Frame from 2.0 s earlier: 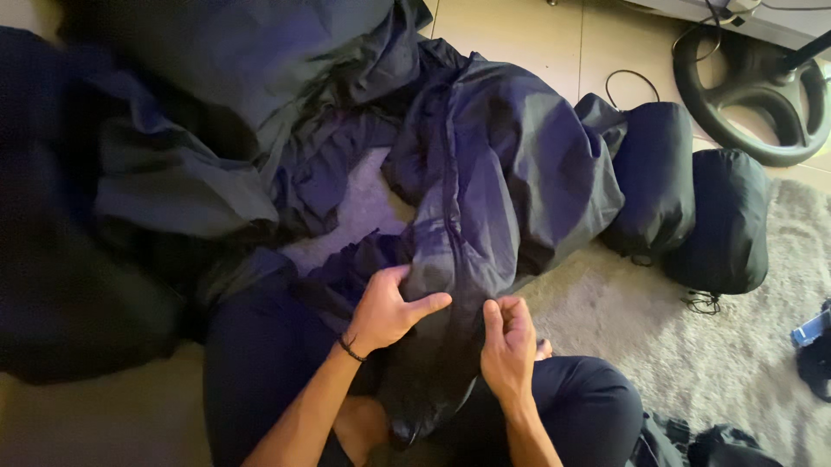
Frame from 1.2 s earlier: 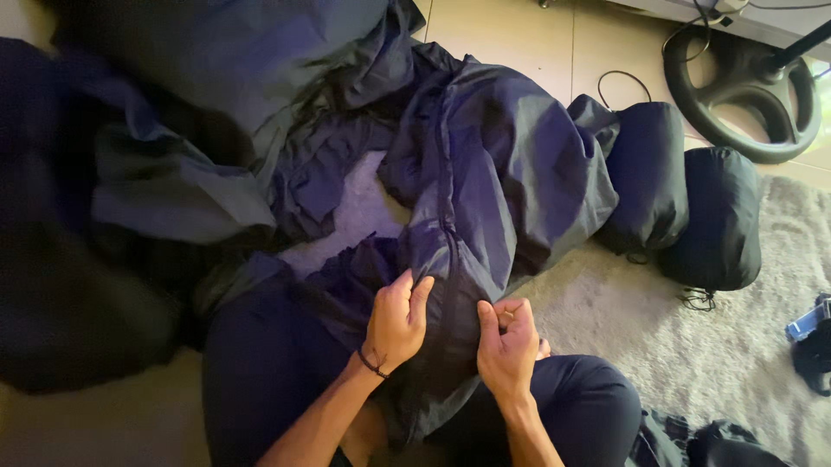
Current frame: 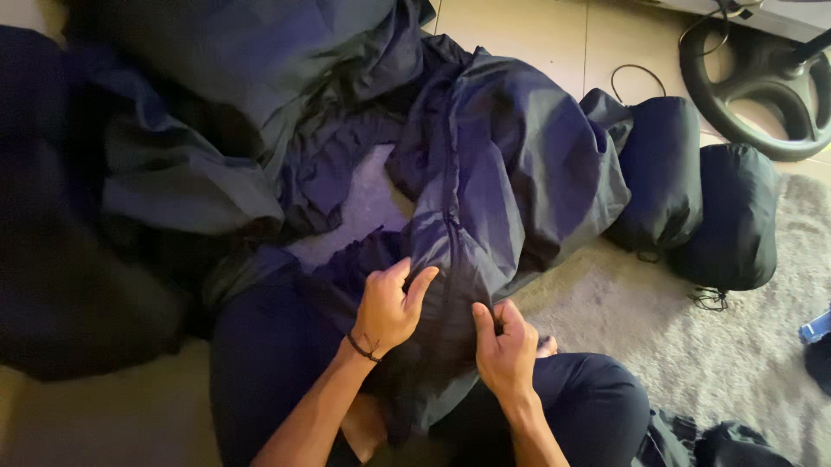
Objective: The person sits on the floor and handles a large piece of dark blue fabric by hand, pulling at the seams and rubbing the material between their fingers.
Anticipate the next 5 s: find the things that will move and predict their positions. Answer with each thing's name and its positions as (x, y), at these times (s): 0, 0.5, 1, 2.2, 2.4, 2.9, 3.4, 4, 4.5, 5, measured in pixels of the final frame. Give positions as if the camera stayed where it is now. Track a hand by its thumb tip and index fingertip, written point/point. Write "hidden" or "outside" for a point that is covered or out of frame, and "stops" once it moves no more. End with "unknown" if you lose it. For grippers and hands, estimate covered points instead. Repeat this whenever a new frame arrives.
left hand: (433, 271)/(398, 294) (426, 269)/(416, 285) (452, 310)/(430, 265) (419, 314)/(401, 248) (419, 313)/(406, 248) (416, 313)/(394, 249) (419, 310)/(419, 257) (415, 305)/(389, 244) (423, 334)/(427, 260) (404, 320)/(417, 273)
right hand: (480, 306)/(495, 333) (485, 304)/(493, 326) (490, 302)/(501, 308) (471, 327)/(480, 296) (469, 329)/(482, 299) (477, 319)/(489, 299) (481, 318)/(500, 299) (472, 331)/(482, 305) stops

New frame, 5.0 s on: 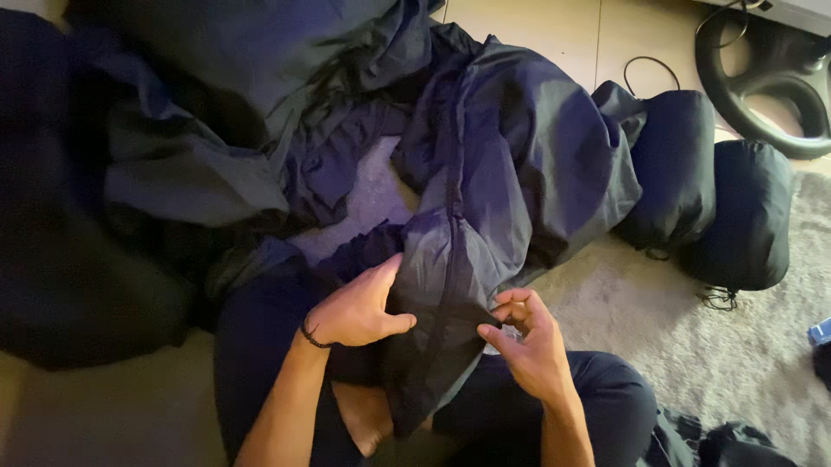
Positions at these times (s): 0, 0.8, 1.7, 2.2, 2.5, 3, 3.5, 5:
left hand: (413, 317)/(426, 270) (429, 283)/(411, 296) (424, 277)/(441, 266) (435, 278)/(444, 278) (429, 270)/(435, 269) (429, 268)/(436, 265) (432, 331)/(462, 316) (445, 283)/(418, 297)
right hand: (481, 327)/(496, 305) (500, 303)/(502, 319) (487, 308)/(474, 309) (521, 307)/(511, 336) (488, 304)/(497, 323) (507, 304)/(496, 325) (518, 329)/(527, 331) (490, 315)/(499, 326)

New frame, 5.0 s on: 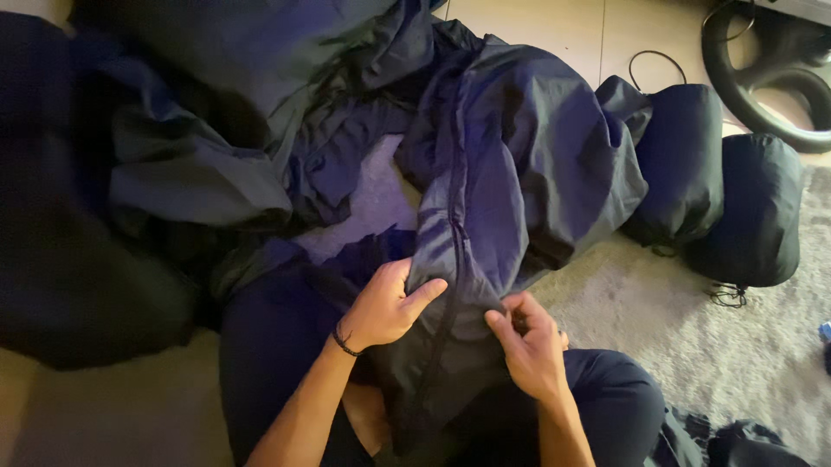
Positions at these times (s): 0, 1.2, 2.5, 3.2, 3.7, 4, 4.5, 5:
left hand: (446, 281)/(419, 295) (450, 282)/(434, 289) (439, 274)/(427, 275) (438, 273)/(406, 285) (420, 248)/(392, 269) (428, 279)/(427, 277) (471, 299)/(441, 286) (460, 277)/(445, 275)
right hand: (492, 313)/(501, 323) (510, 300)/(513, 295) (506, 300)/(513, 315) (505, 299)/(512, 315) (467, 323)/(469, 320) (491, 315)/(503, 317) (511, 294)/(523, 327) (529, 295)/(529, 298)

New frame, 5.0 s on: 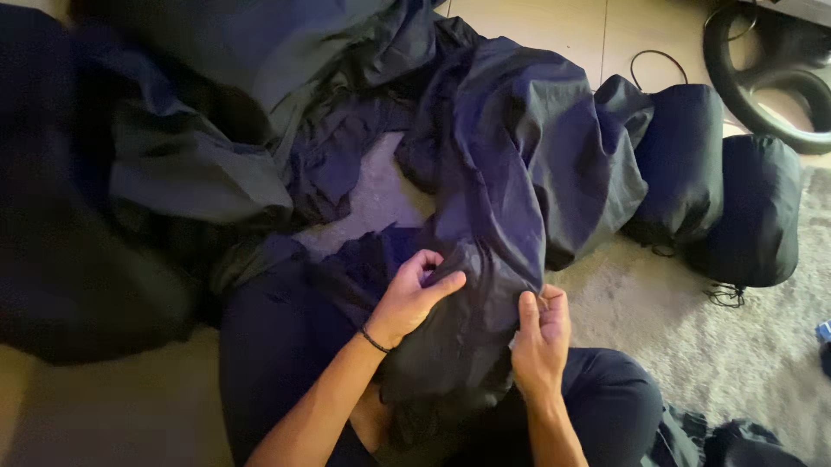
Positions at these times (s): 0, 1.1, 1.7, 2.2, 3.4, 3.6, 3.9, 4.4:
left hand: (462, 275)/(446, 274) (448, 266)/(452, 279) (436, 277)/(452, 262) (434, 277)/(455, 263) (445, 269)/(448, 245) (445, 272)/(447, 249) (445, 279)/(434, 237) (448, 281)/(436, 238)
right hand: (531, 294)/(530, 297) (509, 298)/(500, 288) (520, 293)/(521, 314) (514, 293)/(519, 298) (519, 293)/(523, 307) (531, 288)/(523, 305) (524, 291)/(526, 300) (531, 292)/(541, 304)

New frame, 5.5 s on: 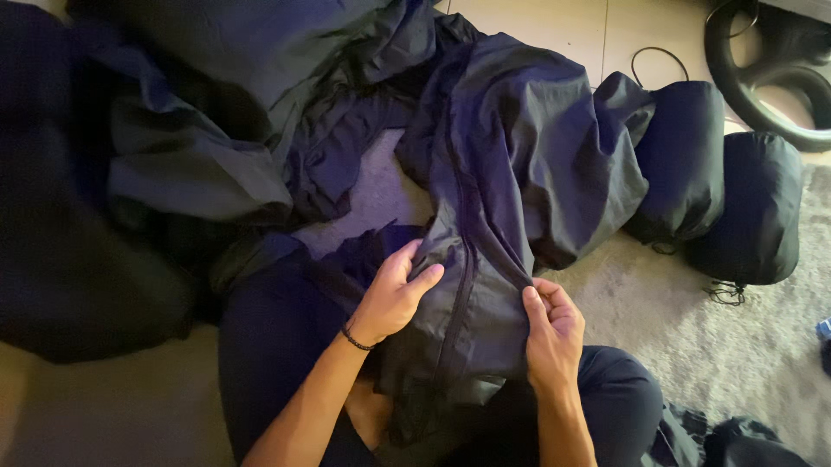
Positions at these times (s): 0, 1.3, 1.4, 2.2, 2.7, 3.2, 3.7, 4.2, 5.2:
left hand: (442, 265)/(449, 251) (440, 301)/(460, 287) (437, 302)/(454, 288) (465, 280)/(468, 272) (445, 266)/(444, 260) (434, 275)/(421, 269) (429, 283)/(437, 273) (442, 256)/(447, 263) (433, 256)/(433, 245)
right hand: (530, 289)/(526, 287) (482, 273)/(482, 279) (497, 262)/(493, 269) (518, 258)/(518, 269) (506, 263)/(508, 269) (511, 270)/(522, 276) (501, 284)/(514, 289) (514, 264)/(510, 278) (511, 268)/(516, 290)

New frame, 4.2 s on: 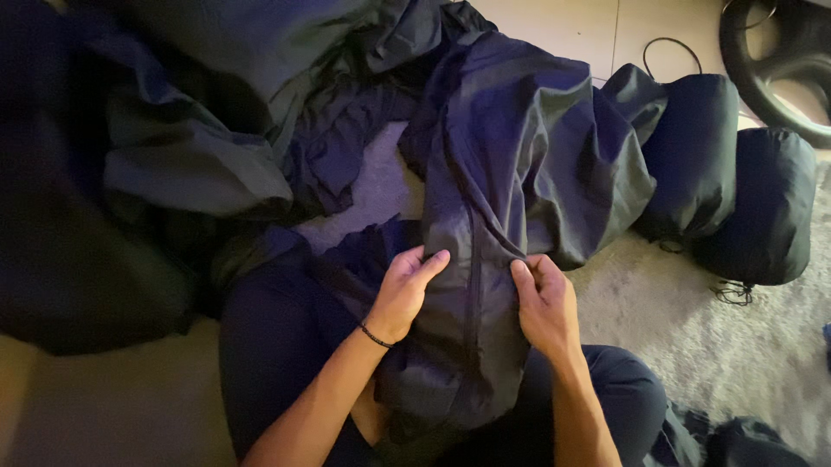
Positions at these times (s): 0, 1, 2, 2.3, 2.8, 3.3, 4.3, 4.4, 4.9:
left hand: (445, 253)/(450, 261) (436, 254)/(436, 243) (432, 251)/(417, 261) (431, 252)/(418, 265) (433, 254)/(424, 258) (434, 253)/(422, 256) (429, 248)/(425, 245) (426, 244)/(419, 235) (447, 248)/(444, 258)
right hand: (518, 263)/(514, 276) (515, 267)/(520, 289) (521, 265)/(529, 279) (522, 264)/(527, 282) (520, 264)/(516, 280) (527, 264)/(524, 283) (530, 260)/(524, 278) (523, 266)/(522, 280) (484, 297)/(490, 307)

